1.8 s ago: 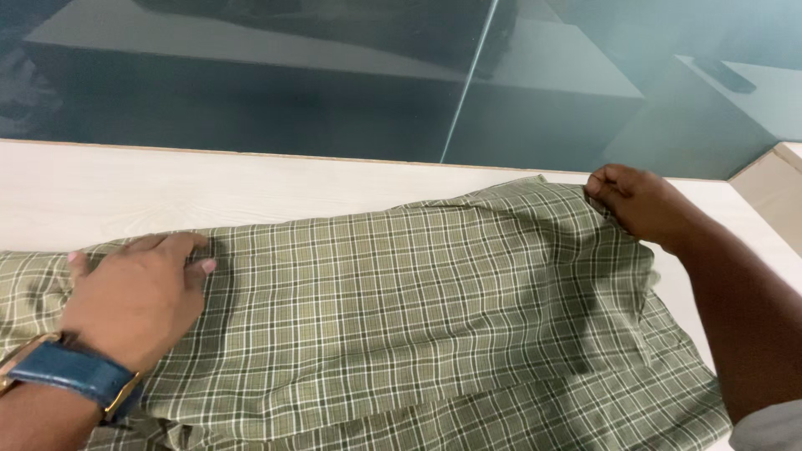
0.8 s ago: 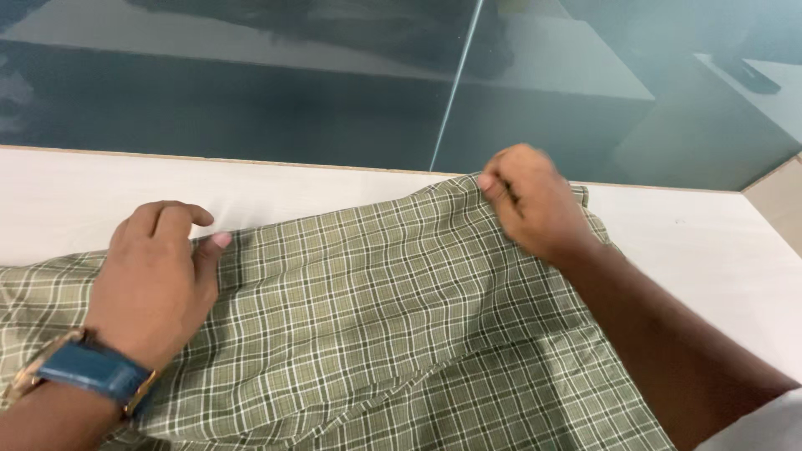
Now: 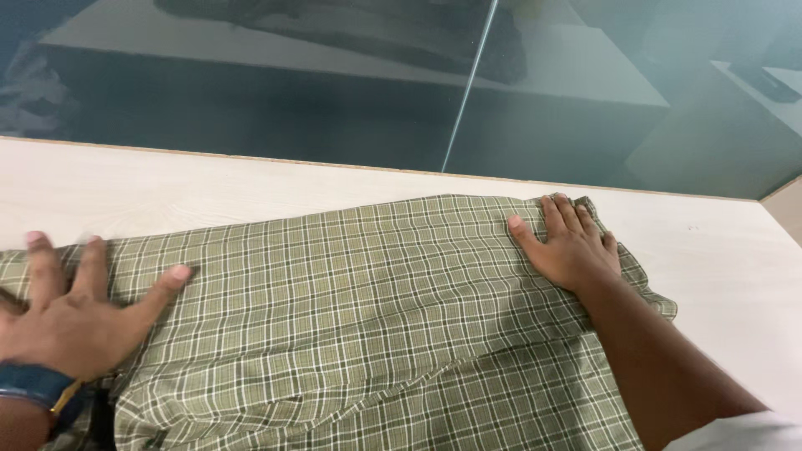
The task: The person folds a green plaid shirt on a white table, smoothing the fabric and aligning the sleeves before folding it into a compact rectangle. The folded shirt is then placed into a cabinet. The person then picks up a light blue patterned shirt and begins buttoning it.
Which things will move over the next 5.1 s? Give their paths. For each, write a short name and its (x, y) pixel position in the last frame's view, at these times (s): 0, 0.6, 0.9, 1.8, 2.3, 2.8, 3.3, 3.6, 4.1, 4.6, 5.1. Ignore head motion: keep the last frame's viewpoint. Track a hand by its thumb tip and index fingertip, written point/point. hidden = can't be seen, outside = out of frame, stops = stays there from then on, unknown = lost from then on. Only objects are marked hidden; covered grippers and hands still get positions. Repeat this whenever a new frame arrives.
green plaid shirt: (326, 345) (322, 359) (312, 364) (313, 349) (307, 356) (331, 361) (336, 360) (332, 340) (346, 346) stops
left hand: (174, 323)/(169, 244) (117, 281)/(8, 257) (128, 294)/(3, 272) (247, 310)/(177, 238) (277, 307)/(224, 232) (295, 314)/(246, 235) (253, 308)/(182, 255) (272, 292)/(203, 249) (318, 300)/(252, 246) (317, 309)/(257, 247) (331, 284)/(287, 225)
right hand: (516, 219)/(552, 196) (528, 227)/(571, 213) (408, 259)/(448, 215) (422, 294)/(478, 244) (478, 248)/(534, 220) (531, 220)/(578, 202) (566, 232)/(609, 226) (591, 232)/(607, 239) (610, 217)/(603, 241) (608, 211)/(615, 202) (544, 249)/(568, 222)

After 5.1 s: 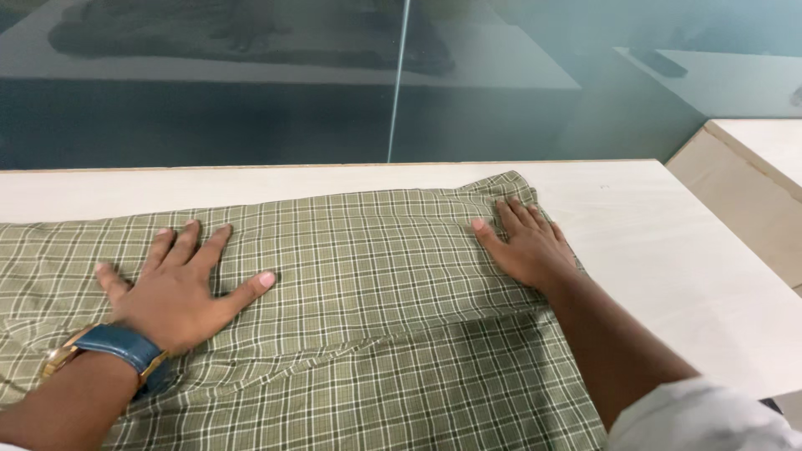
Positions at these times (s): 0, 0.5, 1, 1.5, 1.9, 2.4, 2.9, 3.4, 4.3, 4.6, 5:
green plaid shirt: (294, 345) (303, 340) (262, 354) (205, 377) (199, 364) (210, 366) (208, 352) (160, 355) (200, 321) (207, 315) (211, 305)
left hand: (271, 281)/(224, 231) (213, 299)/(138, 264) (177, 321)/(104, 278) (56, 404)/outside outside outside outside outside outside/(21, 385) (31, 369)/(19, 355) (183, 280)/(152, 247)
right hand: (474, 223)/(497, 198) (465, 251)/(496, 221) (395, 270)/(432, 223) (377, 329)/(419, 299) (435, 386)/(491, 371) (476, 420)/(475, 418) (519, 378)/(510, 395) (533, 229)/(523, 247) (413, 227)/(441, 232) (489, 250)/(497, 231) (528, 241)/(541, 208)

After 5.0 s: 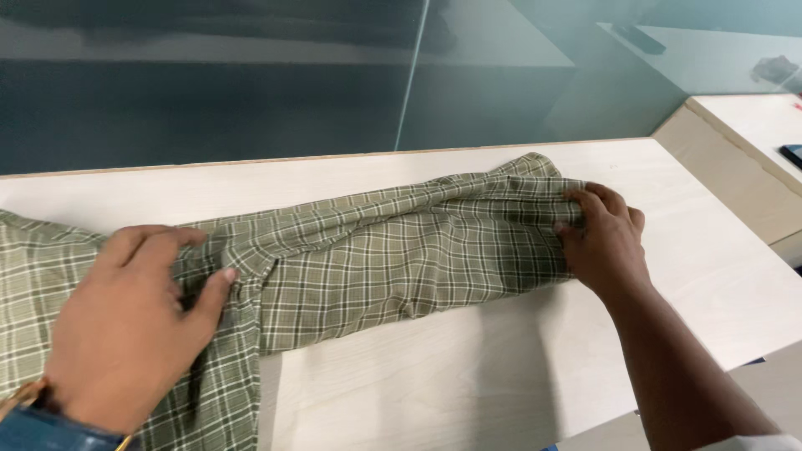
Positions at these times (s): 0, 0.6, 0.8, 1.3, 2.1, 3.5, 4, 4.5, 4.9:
green plaid shirt: (251, 301) (288, 283) (287, 285) (288, 289) (257, 287) (233, 295) (223, 302) (190, 337) (172, 352)
left hand: (224, 275)/(185, 240) (277, 214)/(262, 216) (280, 214)/(254, 201) (335, 270)/(309, 213) (600, 437)/(653, 322) (276, 260)/(229, 228) (204, 272)/(156, 248) outside (49, 438)/(54, 450)
right hand: (560, 227)/(571, 195) (576, 162)/(592, 155) (538, 175)/(557, 144) (448, 198)/(475, 172) (338, 189)/(360, 162) (477, 190)/(494, 162) (388, 220)/(404, 187) (192, 321)/(229, 301) outside

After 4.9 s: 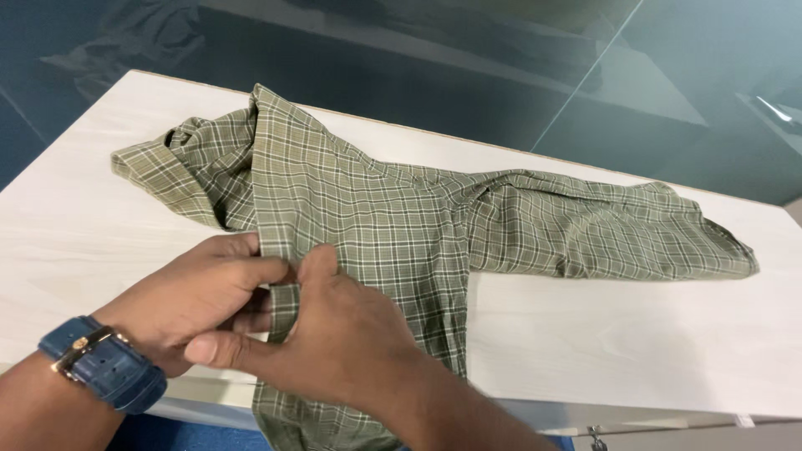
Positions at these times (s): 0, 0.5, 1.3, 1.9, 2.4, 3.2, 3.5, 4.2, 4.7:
green plaid shirt: (376, 232) (407, 223) (427, 207) (459, 196) (438, 200) (429, 198) (428, 200) (446, 199) (441, 192)
left hand: (289, 265)/(281, 278) (360, 209)/(349, 214) (373, 140)/(359, 137) (415, 141)/(398, 134) (369, 149)/(331, 126) (232, 124)/(215, 142) (234, 120)/(226, 147) (407, 156)/(337, 144) (388, 156)/(324, 131)
right hand: (216, 353)/(308, 302) (433, 296)/(453, 258) (673, 262)/(671, 238) (734, 187)/(710, 181) (698, 196)/(681, 185) (704, 141)/(690, 171) (701, 138)/(692, 155) (715, 234)/(721, 234) (687, 179)/(735, 169)

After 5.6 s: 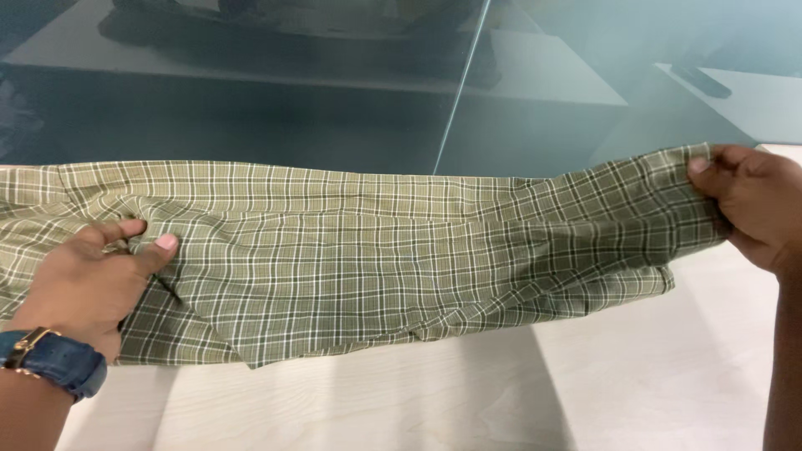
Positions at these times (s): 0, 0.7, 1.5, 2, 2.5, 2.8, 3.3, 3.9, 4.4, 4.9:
green plaid shirt: (313, 263) (312, 268) (305, 270) (303, 273) (303, 270) (301, 275) (302, 272) (306, 275) (311, 273) (315, 274)
left hand: (169, 241)/(132, 235) (268, 233)/(222, 202) (271, 221)/(222, 187) (176, 186)/(101, 126) (71, 188)/(79, 172) (65, 205)/(67, 191) (76, 220)/(92, 195) (200, 257)/(196, 216) (203, 256)/(196, 216) (192, 256)/(182, 213)
right hand: (691, 161)/(681, 164) (514, 253)/(545, 212) (484, 238)/(516, 191) (476, 209)/(506, 178) (422, 228)/(428, 178) (416, 229)/(413, 192) (459, 251)/(455, 248) (515, 237)/(515, 221) (551, 221)/(569, 208) (578, 221)/(569, 198)

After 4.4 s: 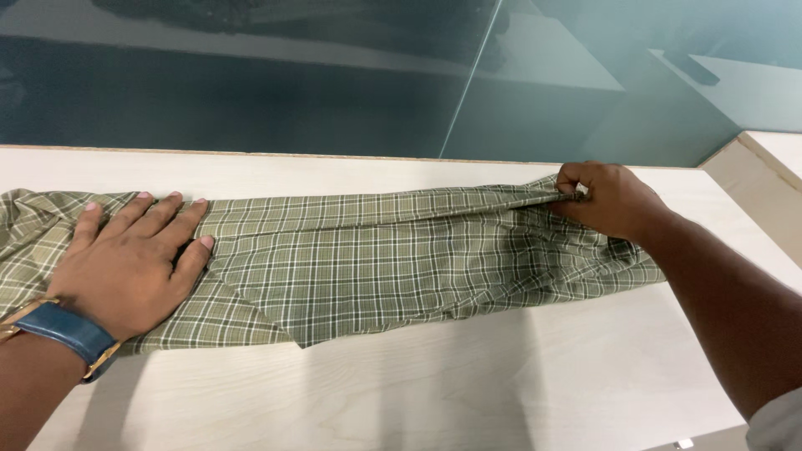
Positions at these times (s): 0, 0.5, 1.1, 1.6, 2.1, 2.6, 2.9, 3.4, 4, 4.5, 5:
green plaid shirt: (313, 266) (317, 267) (319, 264) (319, 266) (320, 264) (323, 267) (321, 270) (307, 275) (318, 279) (334, 279) (361, 266)
left hand: (202, 248)/(193, 206) (190, 248)/(177, 203) (183, 248)/(172, 202) (180, 252)/(170, 202) (258, 208)/(227, 173) (295, 225)/(262, 191) (392, 260)/(365, 204) (389, 273)/(361, 218) (428, 190)/(408, 153) (394, 192)/(388, 182) (387, 182)/(399, 199)
right hand: (556, 214)/(575, 201) (582, 214)/(575, 191) (553, 233)/(534, 200) (548, 238)/(557, 217) (496, 187)/(516, 158) (540, 211)/(547, 211) (606, 253)/(648, 274) (599, 234)/(593, 252) (581, 246)/(577, 246) (605, 238)/(622, 215) (564, 125)/(567, 95)

